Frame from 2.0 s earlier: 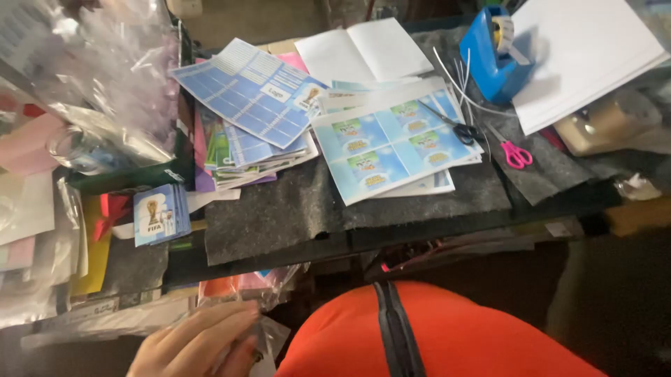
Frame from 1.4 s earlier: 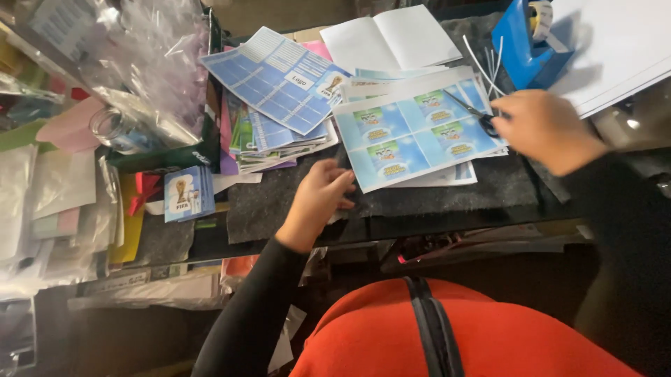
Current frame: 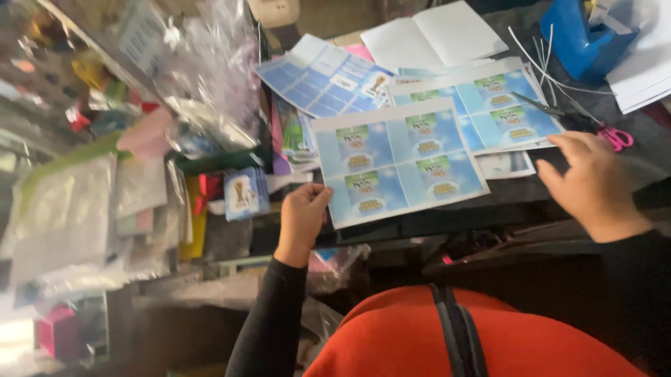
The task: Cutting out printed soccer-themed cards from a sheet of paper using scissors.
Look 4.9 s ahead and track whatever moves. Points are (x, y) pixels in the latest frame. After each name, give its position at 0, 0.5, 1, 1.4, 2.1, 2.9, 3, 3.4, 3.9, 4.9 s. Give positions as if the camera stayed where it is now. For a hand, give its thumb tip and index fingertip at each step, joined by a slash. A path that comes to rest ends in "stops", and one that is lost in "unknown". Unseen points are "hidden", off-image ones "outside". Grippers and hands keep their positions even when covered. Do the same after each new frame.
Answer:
printed sheet of four soccer cards: (396, 163) (359, 195) (346, 200) (344, 203) (336, 207) (354, 183) (356, 176) (351, 166) (358, 162) (341, 157)
black-handled scissors: (556, 113) (556, 113) (556, 113) (556, 113) (556, 113) (556, 113) (556, 113) (556, 113) (544, 128) (423, 105)
left hand: (330, 190)/(331, 195) (312, 206)/(315, 208) (305, 206)/(310, 201) (304, 207)/(311, 203) (283, 220)/(291, 215) (294, 204)/(299, 198) (297, 201)/(302, 194) (298, 193)/(298, 185) (307, 193)/(303, 184) (296, 195)/(297, 181)

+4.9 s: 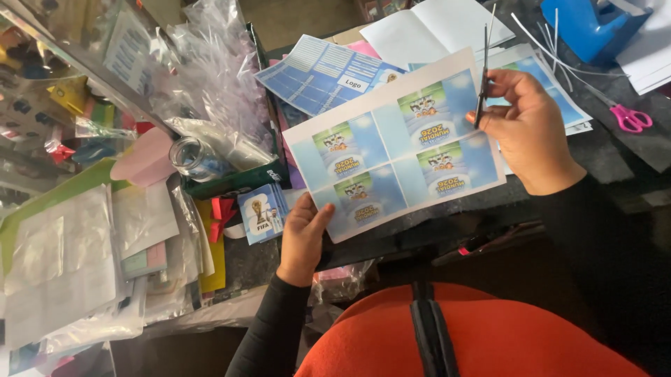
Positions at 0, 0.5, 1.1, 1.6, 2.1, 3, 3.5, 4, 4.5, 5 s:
printed sheet of four soccer cards: (391, 158) (379, 149) (368, 147) stops
black-handled scissors: (483, 89) (538, 99) (506, 190) (498, 181) stops
left hand: (330, 205)/(330, 190) (324, 202)/(326, 188) (317, 202)/(318, 190) stops
right hand: (472, 117)/(482, 81) (529, 134)/(525, 110) (524, 208)/(502, 194) (518, 202)/(494, 188) (517, 200)/(494, 187) stops

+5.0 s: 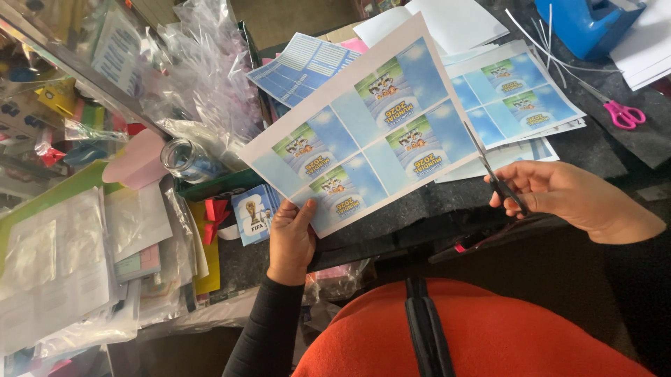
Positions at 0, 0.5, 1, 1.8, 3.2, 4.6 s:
printed sheet of four soccer cards: (362, 147) (361, 146) (360, 145) (358, 146) (386, 280) (423, 96)
black-handled scissors: (493, 176) (493, 176) (494, 176) (491, 177) (569, 179) (534, 131)
left hand: (310, 202)/(311, 191) (310, 201)/(312, 189) (310, 202)/(312, 190) (311, 202)/(311, 189) (325, 339)/(328, 317) (371, 153)/(370, 138)
right hand: (511, 194)/(491, 182) (511, 191)/(496, 178) (512, 191)/(497, 180) (506, 195)/(490, 183) (561, 262)/(569, 241) (540, 150)/(549, 136)

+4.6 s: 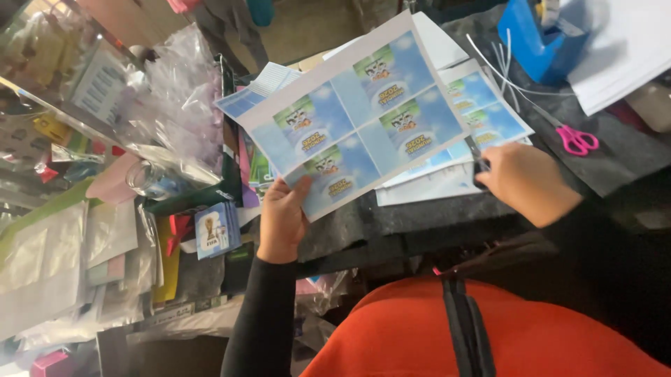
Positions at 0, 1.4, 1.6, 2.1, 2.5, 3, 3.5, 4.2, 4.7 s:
printed sheet of four soccer cards: (355, 128) (334, 123) (340, 126) stops
black-handled scissors: (477, 159) (458, 146) (450, 135) (443, 132) (442, 132) (443, 134) stops
left hand: (306, 179)/(307, 166) (297, 169)/(296, 158) (300, 170)/(299, 160) stops
right hand: (477, 179)/(487, 164) (474, 157)/(455, 155) (469, 144)/(444, 146) (457, 141)/(438, 138) (456, 142)/(440, 137) (457, 143)/(443, 140) stops

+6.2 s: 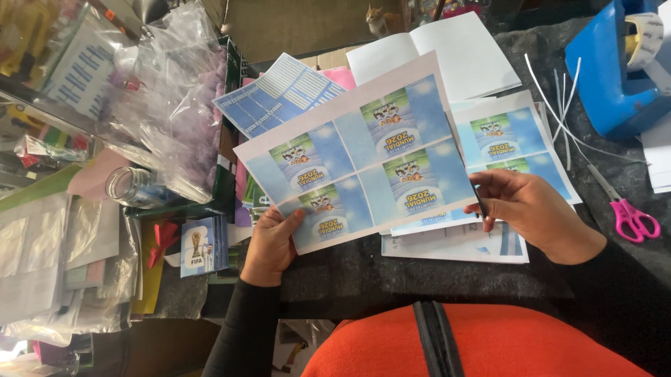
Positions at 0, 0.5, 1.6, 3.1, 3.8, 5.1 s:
printed sheet of four soccer cards: (355, 170) (357, 169) (363, 176) (368, 184) stops
black-handled scissors: (477, 194) (478, 194) (475, 179) (477, 170) (475, 168) (516, 112)
right hand: (478, 202)/(466, 183) (480, 201)/(468, 183) (475, 191)/(462, 170) (475, 180)/(461, 155) (475, 176)/(462, 155) (498, 151)/(494, 124)

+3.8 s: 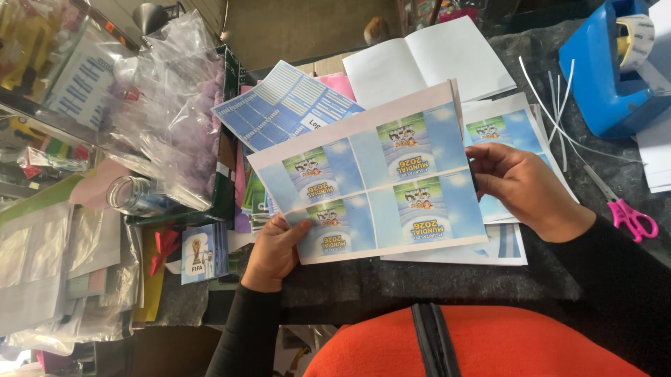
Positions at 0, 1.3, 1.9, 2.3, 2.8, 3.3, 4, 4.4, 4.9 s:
printed sheet of four soccer cards: (366, 186) (365, 184) (371, 173) (401, 175) (422, 172) (416, 163) (326, 116) (315, 116) (330, 122)
black-handled scissors: (472, 170) (509, 113) (529, 95) (468, 112) (518, 77) (510, 86) (479, 142) (451, 189) (447, 186)
left hand: (306, 222)/(311, 209) (305, 220)/(309, 207) (304, 210)/(309, 196) (320, 187)/(331, 169) (353, 197)/(369, 162) (390, 203)/(396, 187) (307, 164)/(309, 153) (300, 165)/(300, 154) (310, 168)/(312, 157)
right hand: (472, 177)/(458, 157) (493, 153)/(489, 126) (508, 138)/(516, 98) (478, 142)/(481, 81) (503, 105)/(524, 65) (492, 119)/(515, 87) (487, 167)/(470, 145) (467, 214)/(442, 185) (459, 209)/(438, 187)

